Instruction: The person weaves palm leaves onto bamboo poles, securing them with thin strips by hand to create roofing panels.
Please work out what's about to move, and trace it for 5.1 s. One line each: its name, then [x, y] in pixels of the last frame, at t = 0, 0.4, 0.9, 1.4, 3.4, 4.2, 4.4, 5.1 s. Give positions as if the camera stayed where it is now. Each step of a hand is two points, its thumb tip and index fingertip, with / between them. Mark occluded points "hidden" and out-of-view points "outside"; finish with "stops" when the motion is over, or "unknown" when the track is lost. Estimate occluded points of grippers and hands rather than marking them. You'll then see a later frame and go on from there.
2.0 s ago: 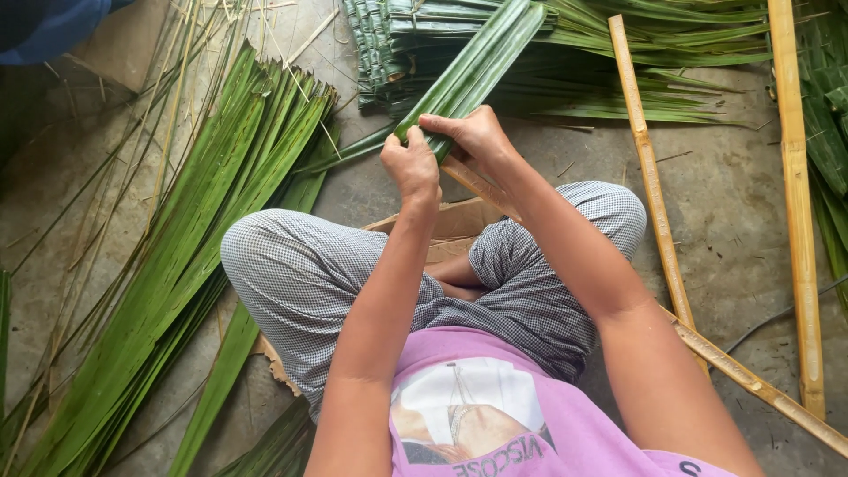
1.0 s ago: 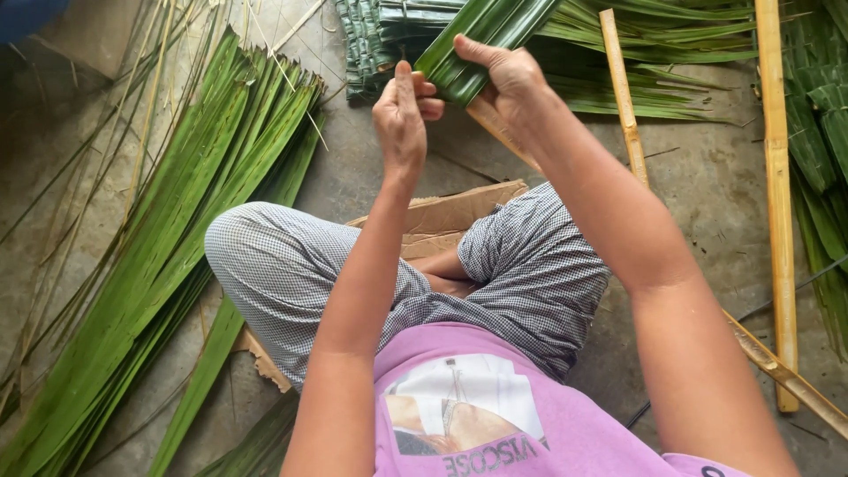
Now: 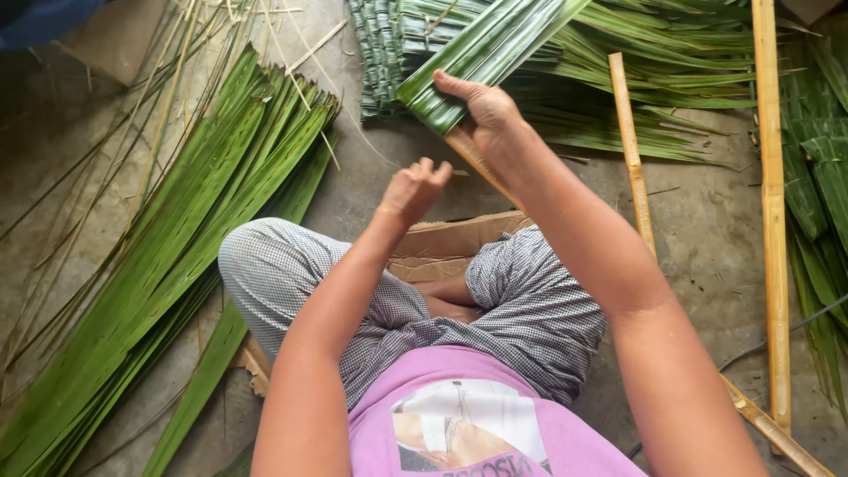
bamboo pole for the panel: [482, 164] [480, 174] [476, 189] [476, 190] [460, 189] [473, 176] [475, 176] [469, 181]
folded glossy palm leaves: [488, 53] [480, 61] [467, 73] [467, 76] [472, 79] [482, 74] [479, 75] [470, 80]
thin binding strip: [378, 150] [341, 71] [337, 76] [337, 76] hidden [357, 87] [341, 94] [361, 87]
left hand: [429, 174]/[438, 173] [389, 130]/[390, 116] [405, 138]/[409, 137] [406, 140]/[413, 144] unknown
right hand: [431, 77]/[438, 82] [426, 87]/[436, 92] [410, 99]/[435, 104] [409, 101]/[430, 105] [416, 113]/[443, 121] [427, 99]/[434, 98] [426, 99]/[433, 97] [419, 105]/[429, 101]

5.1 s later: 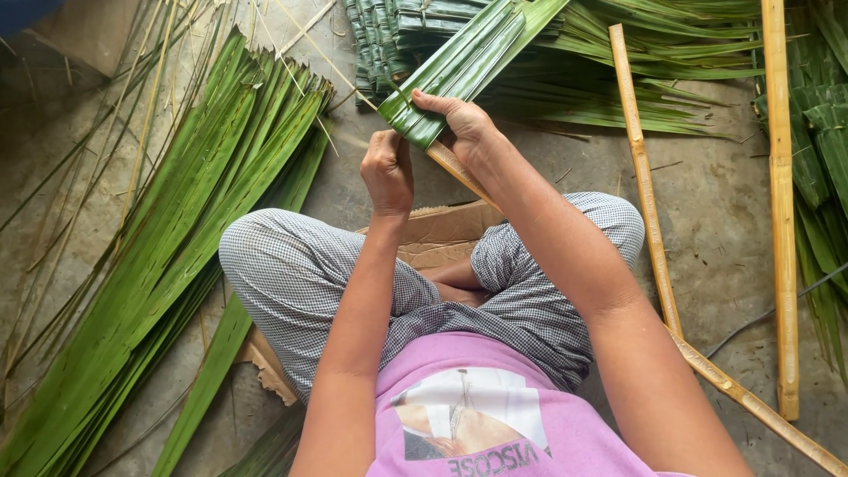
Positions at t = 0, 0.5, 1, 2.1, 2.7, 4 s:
thin binding strip: [347, 82] [346, 82] [342, 82] [329, 43] [382, 38] [408, 70]
left hand: [403, 135]/[406, 138] [404, 136]/[409, 145] [410, 131]/[416, 141] [402, 55]/[401, 84] [418, 81]/[415, 90] [399, 14]/[387, 63]

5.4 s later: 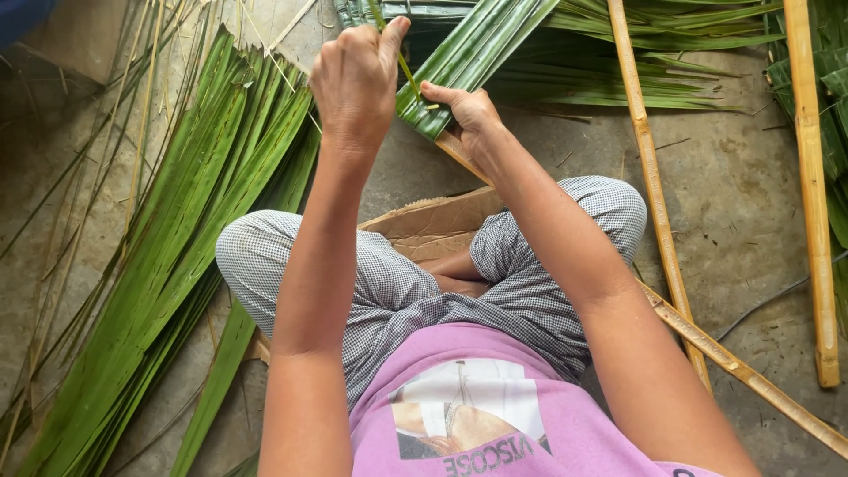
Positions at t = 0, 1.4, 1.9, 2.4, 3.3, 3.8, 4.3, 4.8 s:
bamboo pole for the panel: [464, 159] [484, 162] [489, 196] [495, 230] [502, 220] [506, 232] stops
folded glossy palm leaves: [474, 56] [491, 51] [502, 62] [508, 95] [513, 93] [512, 89] [500, 89] [498, 92]
thin binding strip: [404, 66] hidden hidden [387, 104] [426, 81] [379, 68] [393, 76] [413, 72]
right hand: [417, 88]/[427, 88] [439, 73]/[455, 81] [442, 91]/[452, 97] [445, 135]/[445, 139] [454, 122]/[463, 131] [447, 123]/[454, 139] [445, 127]/[457, 144] [446, 118]/[448, 130]

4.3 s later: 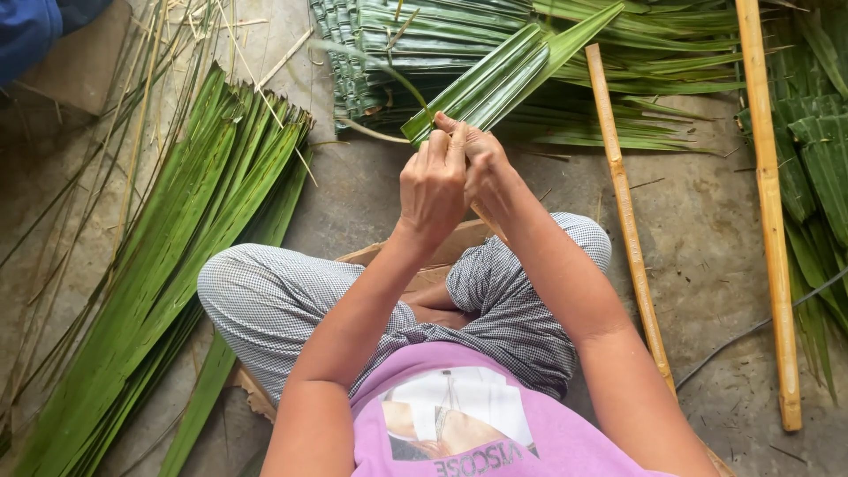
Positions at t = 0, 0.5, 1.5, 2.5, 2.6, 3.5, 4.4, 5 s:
bamboo pole for the panel: [490, 225] [483, 220] [479, 212] [496, 222] [493, 216] [456, 153] [486, 190] [507, 210]
folded glossy palm leaves: [488, 86] [485, 89] [480, 82] [490, 79] [496, 74] [500, 72] [500, 71] [516, 55]
thin binding strip: [384, 66] [405, 64] [403, 70] [543, 86] [630, 105] [629, 110] [619, 102] [626, 105]
left hand: [487, 150]/[461, 128] [472, 133]/[466, 139] [475, 123]/[472, 119] [540, 173]/[528, 112] [518, 142]/[491, 99] [521, 164]/[518, 165] [448, 84]/[438, 103] [456, 66]/[441, 83]
right hand: [435, 121]/[447, 138] [436, 112]/[438, 124] [426, 104]/[436, 114] [431, 97]/[448, 104] [434, 94]/[453, 103] [439, 87]/[464, 102] [450, 89]/[454, 90] [458, 74]/[460, 76]

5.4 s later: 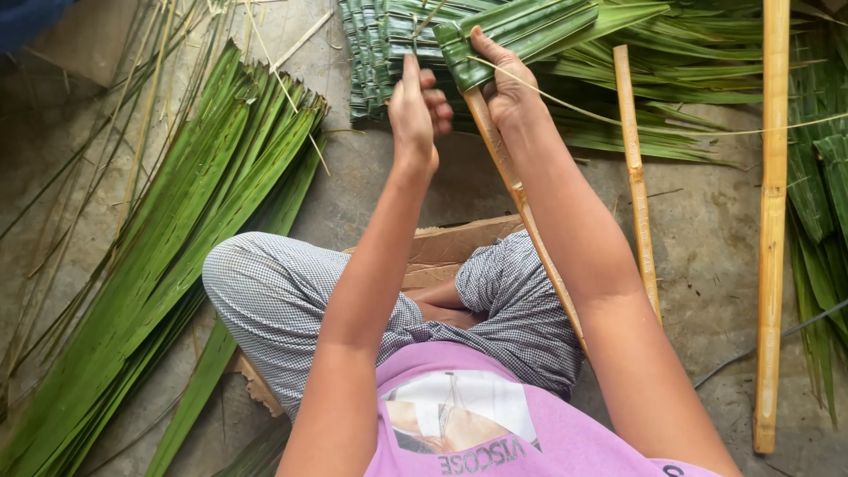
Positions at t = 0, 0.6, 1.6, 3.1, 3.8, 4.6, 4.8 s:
bamboo pole for the panel: [533, 232] [545, 248] [549, 208] stops
folded glossy palm leaves: [523, 32] [523, 33] [511, 6] stops
thin binding strip: [636, 126] [656, 88] outside stops
long dark green palm leaf: hidden hidden [162, 255] [196, 266] [206, 287] [168, 303] [171, 301]
left hand: [407, 58]/[433, 78] [513, 183]/[513, 187] [272, 182]/[253, 163] [313, 120]/[317, 120] [356, 147]/[353, 153] [231, 166]/[210, 153] [219, 142]/[196, 127]
right hand: [468, 28]/[476, 41] [485, 38]/[485, 52] [572, 140]/[564, 144] [428, 209]/[422, 202] [373, 155]/[368, 169] [368, 163]/[388, 190] [370, 162]/[384, 184]

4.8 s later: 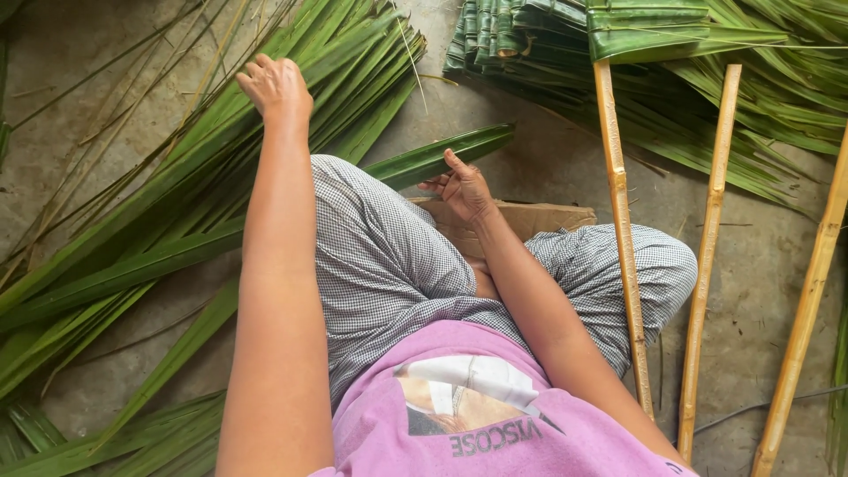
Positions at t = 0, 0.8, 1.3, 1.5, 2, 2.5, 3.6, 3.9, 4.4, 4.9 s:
long dark green palm leaf: [223, 240] [218, 240] [224, 235] [236, 215] [242, 208] [234, 215] [244, 203] [245, 207] [244, 212] [278, 143]
long green palm leaf: hidden [186, 159] [217, 126] [234, 139] [240, 156] [229, 176] [256, 170] [255, 176] [252, 179] [282, 114]
narrow dark palm leaf: [199, 159] [222, 184] [222, 184] [222, 184] [222, 184] [222, 184] [222, 184] [222, 184] [222, 184] hidden
left hand: [296, 93]/[277, 73] [306, 100]/[275, 67] [337, 65]/[329, 45] [398, 96]/[374, 70] [391, 82]/[386, 56] [372, 85]/[374, 89] [438, 136]/[449, 116] [433, 140]/[444, 120] [431, 145]/[442, 124] [433, 105]/[409, 45]
right hand: [445, 152]/[454, 177] [445, 151]/[446, 165] [445, 152]/[437, 135] [456, 145]/[449, 129] [465, 140]/[458, 127] [463, 140]/[456, 128] [468, 138]/[466, 139] [470, 136]/[467, 143] [469, 134]/[464, 145] [460, 76]/[462, 79]

